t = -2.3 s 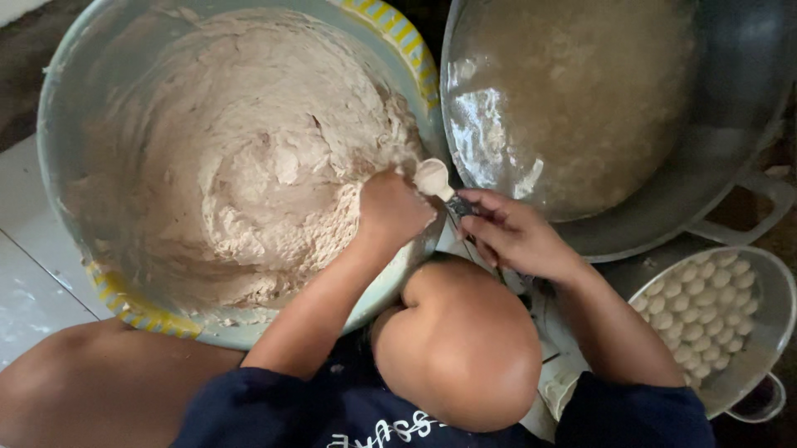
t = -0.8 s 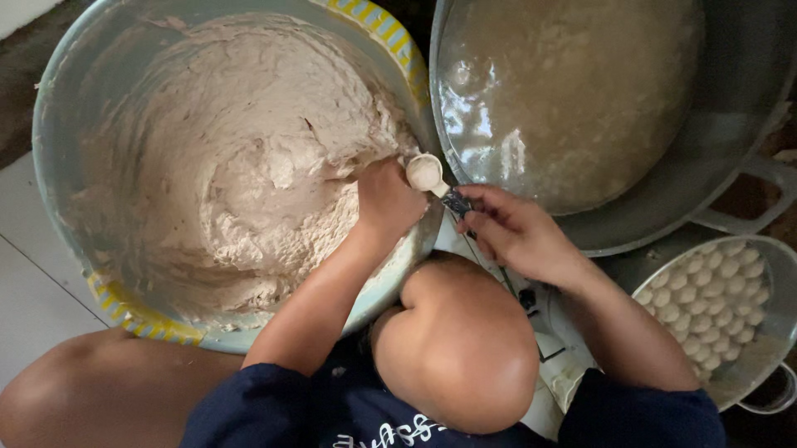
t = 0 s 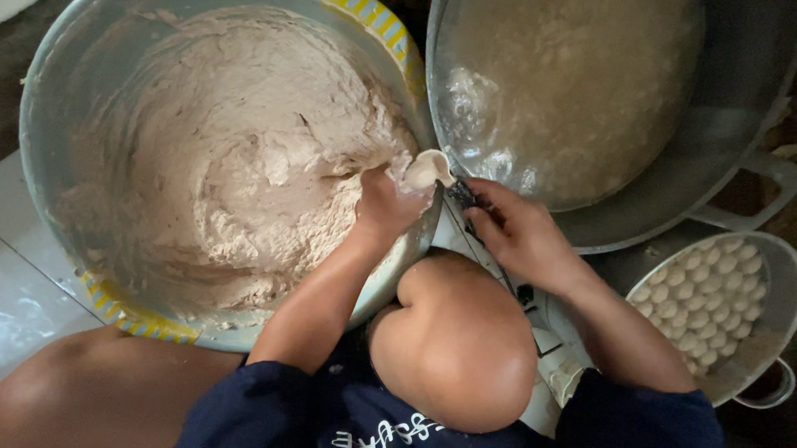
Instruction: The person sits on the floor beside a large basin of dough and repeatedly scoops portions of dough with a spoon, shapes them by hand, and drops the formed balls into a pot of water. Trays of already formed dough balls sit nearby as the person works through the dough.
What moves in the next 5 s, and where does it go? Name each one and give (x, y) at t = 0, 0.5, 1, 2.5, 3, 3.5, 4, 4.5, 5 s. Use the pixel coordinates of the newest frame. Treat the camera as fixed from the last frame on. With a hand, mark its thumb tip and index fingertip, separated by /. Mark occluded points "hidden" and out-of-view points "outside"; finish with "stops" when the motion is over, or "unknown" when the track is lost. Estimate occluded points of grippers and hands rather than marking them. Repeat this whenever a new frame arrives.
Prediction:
white scoop spoon with black handle: (446, 180) (490, 149) (448, 188) (449, 166) (478, 124) (447, 175) (490, 124) (446, 183) (519, 150)
left hand: (431, 183)/(418, 167) (427, 178)/(403, 179) (430, 188)/(414, 171) (430, 168)/(421, 165) (416, 157)/(395, 152) (429, 173)/(420, 163) (421, 179)/(413, 171) (429, 183)/(422, 168) (407, 213)/(376, 206)
right hand: (476, 215)/(471, 185) (510, 186)/(507, 151) (469, 220)/(464, 180) (474, 206)/(470, 173) (494, 160)/(492, 121) (466, 208)/(464, 168) (499, 157)/(500, 117) (466, 215)/(462, 177) (528, 180)/(533, 140)

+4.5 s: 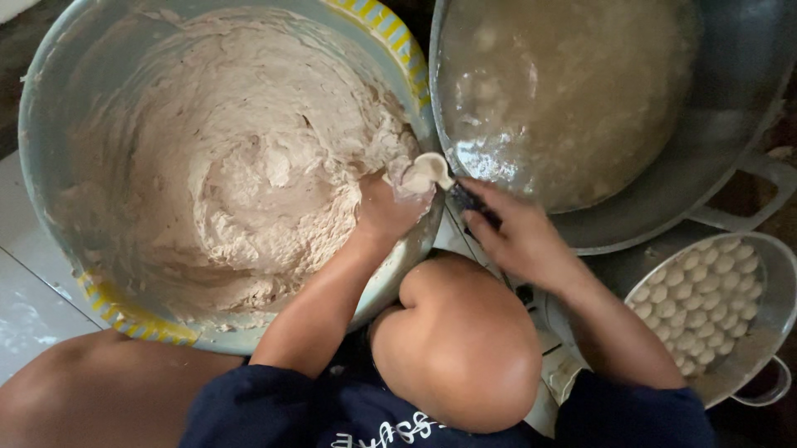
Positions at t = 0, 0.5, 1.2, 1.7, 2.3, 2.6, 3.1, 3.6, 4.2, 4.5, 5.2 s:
white scoop spoon with black handle: (448, 183) (520, 150) (464, 191) (493, 180) (454, 194) (464, 195) (585, 139) (551, 133) (475, 139) (302, 150) (358, 126)
left hand: (431, 183)/(423, 168) (408, 214)/(377, 207) (434, 188)/(415, 171) (421, 175)/(393, 189) (437, 196)/(426, 185) (405, 182)/(391, 170) (413, 219)/(378, 213) (290, 209)/(266, 205) (285, 235)/(282, 232) (337, 226)/(338, 199) (326, 214)/(288, 224)
right hand: (469, 215)/(465, 177) (529, 180)/(535, 140) (494, 220)/(486, 200) (512, 212)/(505, 188) (476, 224)/(471, 197) (494, 224)/(479, 202) (587, 161)/(596, 143) (540, 165)/(555, 139) (471, 188)/(486, 111) (336, 183)/(314, 107) (376, 161)/(379, 113)

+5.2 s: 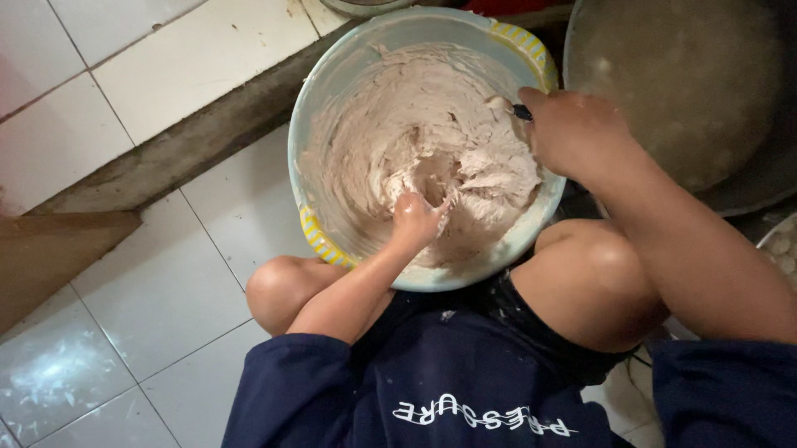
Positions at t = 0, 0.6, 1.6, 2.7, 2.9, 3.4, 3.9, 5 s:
white scoop spoon with black handle: (513, 109) (570, 73) (579, 171) (567, 190) (599, 177) (586, 184) (566, 171) (561, 168)
left hand: (462, 196)/(426, 208) (493, 165)/(465, 146) (545, 188)/(532, 178) (540, 199)/(533, 177) (533, 178)/(515, 176) (546, 182)/(533, 177) (523, 183)/(496, 183) (536, 179)/(530, 173)
right hand: (527, 132)/(528, 102) (584, 102)/(584, 67) (595, 191)/(586, 166) (588, 210)/(574, 190) (612, 204)/(609, 175) (606, 208)/(601, 188) (590, 191)/(571, 176) (585, 190)/(574, 171)

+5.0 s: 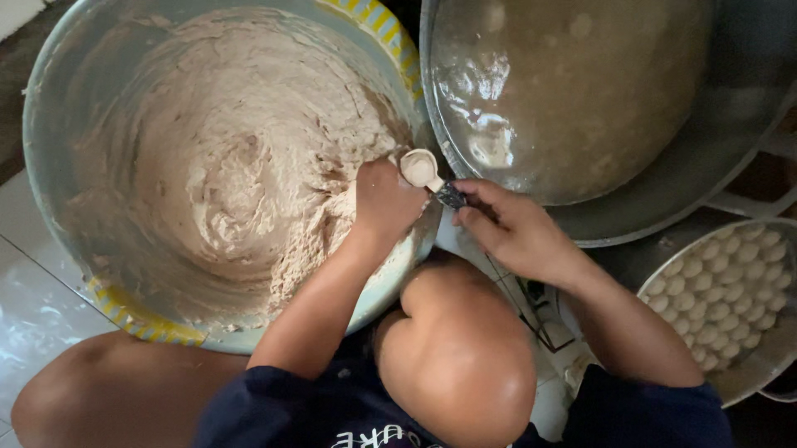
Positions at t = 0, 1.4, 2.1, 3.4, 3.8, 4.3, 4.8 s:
white scoop spoon with black handle: (436, 183) (490, 118) (439, 195) (470, 169) (454, 184) (448, 166) (450, 158)
left hand: (422, 177)/(416, 169) (419, 170)/(405, 171) (427, 188)/(420, 171) (333, 224)/(334, 196) (275, 128)/(286, 93) (224, 149)/(204, 139) (229, 189)/(209, 170)
right hand: (461, 215)/(453, 183) (508, 147)/(503, 108) (462, 221)/(452, 184) (478, 212)/(486, 166) (460, 224)/(467, 187) (451, 208)/(456, 178) (456, 205)/(466, 170)

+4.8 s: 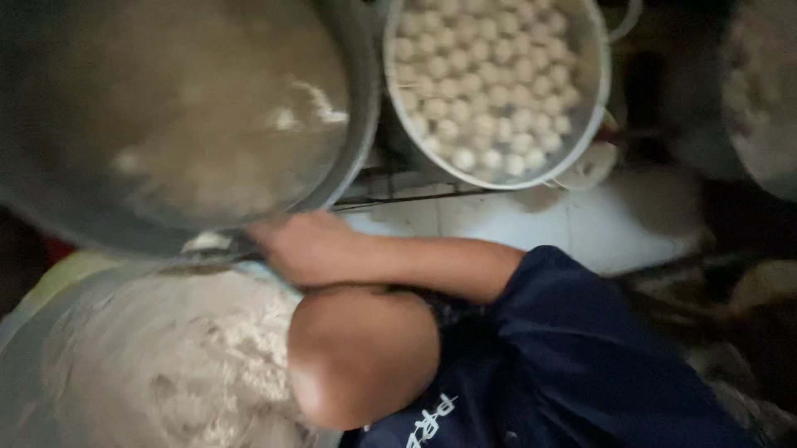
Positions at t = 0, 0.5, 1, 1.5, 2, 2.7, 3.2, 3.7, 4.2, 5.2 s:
white scoop spoon with black handle: (224, 245) (292, 110) (289, 121) (268, 242) (278, 200) (277, 257) (291, 149) (283, 252) (295, 129) (284, 220)
left hand: (219, 400)/(198, 406) (275, 280)/(253, 298) (245, 257)/(235, 269) (265, 256)/(255, 264) (249, 252)/(242, 268) (278, 253)/(267, 253) (259, 252)/(259, 263) (279, 247)/(268, 247) (265, 253)/(251, 251) (266, 255)/(249, 267)
right hand: (274, 253)/(248, 231) (302, 119)/(305, 106) (320, 128)/(308, 112) (303, 241)/(285, 225) (313, 207)/(282, 187) (306, 258)/(280, 246) (320, 162)/(300, 141) (316, 256)/(290, 240) (325, 132)/(299, 111) (321, 222)/(296, 207)

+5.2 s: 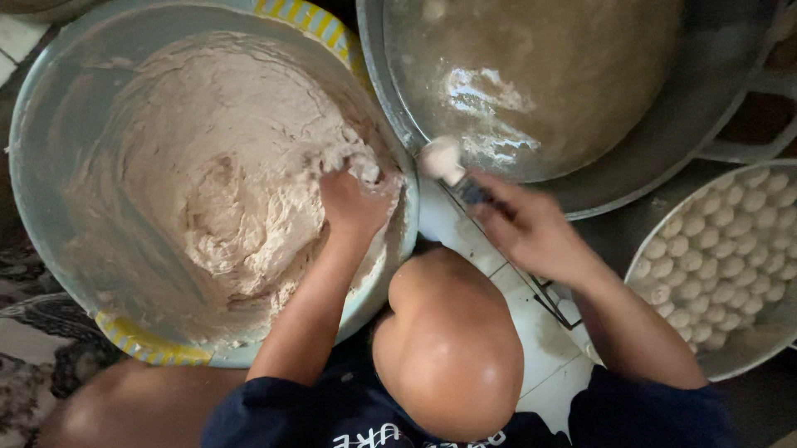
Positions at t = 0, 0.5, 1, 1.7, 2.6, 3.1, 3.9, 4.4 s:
white scoop spoon with black handle: (457, 177) (470, 169) (436, 188) (557, 104) (453, 180) (472, 173) (520, 118) (503, 134)
left hand: (394, 171)/(372, 163) (408, 173)/(393, 184) (396, 179)/(372, 166) (401, 168)/(386, 169) (395, 167)/(377, 176) (407, 177)/(394, 178) (389, 184)/(368, 166) (405, 176)/(392, 185)
right hand: (481, 213)/(474, 179) (491, 206)/(488, 169) (457, 219)/(445, 183) (564, 136)/(571, 106) (479, 217)/(470, 184) (492, 210)/(486, 178) (524, 154)/(523, 131) (519, 178)/(515, 152)

